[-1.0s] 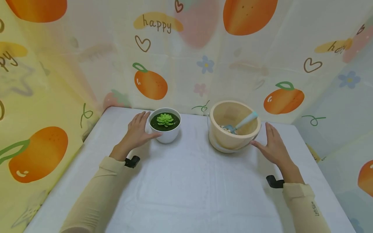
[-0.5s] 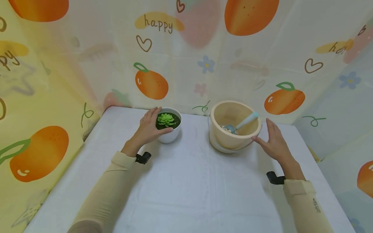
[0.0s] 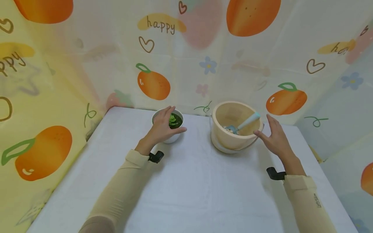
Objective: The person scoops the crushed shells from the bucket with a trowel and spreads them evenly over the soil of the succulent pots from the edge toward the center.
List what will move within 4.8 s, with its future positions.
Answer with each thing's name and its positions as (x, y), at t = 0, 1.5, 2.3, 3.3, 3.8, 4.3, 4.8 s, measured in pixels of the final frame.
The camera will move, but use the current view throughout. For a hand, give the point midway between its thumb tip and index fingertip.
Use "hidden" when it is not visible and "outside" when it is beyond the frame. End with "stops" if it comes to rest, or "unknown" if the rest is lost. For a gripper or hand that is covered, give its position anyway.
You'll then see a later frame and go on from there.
light blue trowel: (243, 125) (243, 125) (243, 124) (234, 120) (239, 118) (240, 122) (242, 122)
left hand: (177, 118) (209, 118) (214, 118) stops
right hand: (257, 122) (251, 116) (251, 114) (234, 114) (234, 113) (236, 115) (241, 112)

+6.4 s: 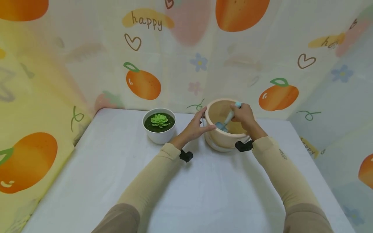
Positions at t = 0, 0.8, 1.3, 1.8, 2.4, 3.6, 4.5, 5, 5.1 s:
light blue trowel: (228, 119) (228, 118) (230, 118) (231, 116) (231, 116) (241, 112) stops
scoop of crushed shells: hidden hidden (219, 126) (218, 125) (219, 125) (224, 118) stops
right hand: (228, 107) (227, 108) (232, 106) (232, 105) (232, 106) (251, 99) (255, 100) stops

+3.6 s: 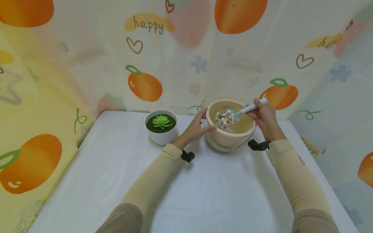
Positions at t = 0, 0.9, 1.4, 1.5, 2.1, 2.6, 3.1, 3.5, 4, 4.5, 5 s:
light blue trowel: (241, 112) (245, 112) (244, 112) (244, 112) (245, 112) (245, 111) (242, 110) (238, 108) (231, 105) (218, 105) (209, 105)
scoop of crushed shells: (224, 118) (227, 116) (226, 116) (226, 116) (227, 116) (227, 114) (224, 113) (220, 111) (212, 109) (200, 108) (191, 109)
left hand: (207, 116) (207, 117) (207, 119) (207, 119) (206, 120) (204, 119) (199, 118) (194, 117) (187, 114) (177, 113) (168, 113)
right hand: (251, 99) (254, 100) (254, 100) (254, 100) (256, 101) (256, 101) (255, 99) (250, 97) (242, 95) (230, 94) (220, 94)

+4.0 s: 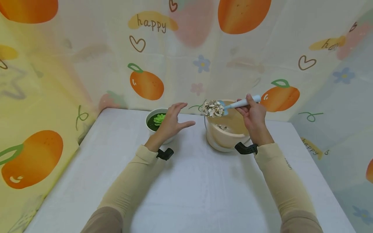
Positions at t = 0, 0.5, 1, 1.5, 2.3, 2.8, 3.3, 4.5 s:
light blue trowel: (232, 106) (220, 105) (210, 104) (201, 105) (187, 107) (182, 107) (177, 110) (173, 110)
scoop of crushed shells: (213, 109) (202, 108) (193, 108) (184, 108) (171, 111) (165, 113) (160, 116) (157, 119)
left hand: (188, 113) (178, 112) (169, 112) (161, 116) (153, 119) stops
right hand: (244, 95) (231, 94) (221, 94) (212, 94) (198, 96) (190, 96) (183, 98) (178, 99)

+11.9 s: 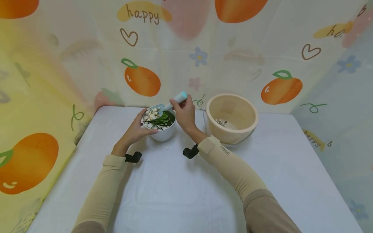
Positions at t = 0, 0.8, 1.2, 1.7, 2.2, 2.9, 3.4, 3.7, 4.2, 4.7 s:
right hand: (171, 98) (172, 100) (173, 101) (175, 99) (174, 98) (175, 96) (178, 97) (178, 99) (176, 98) (175, 98)

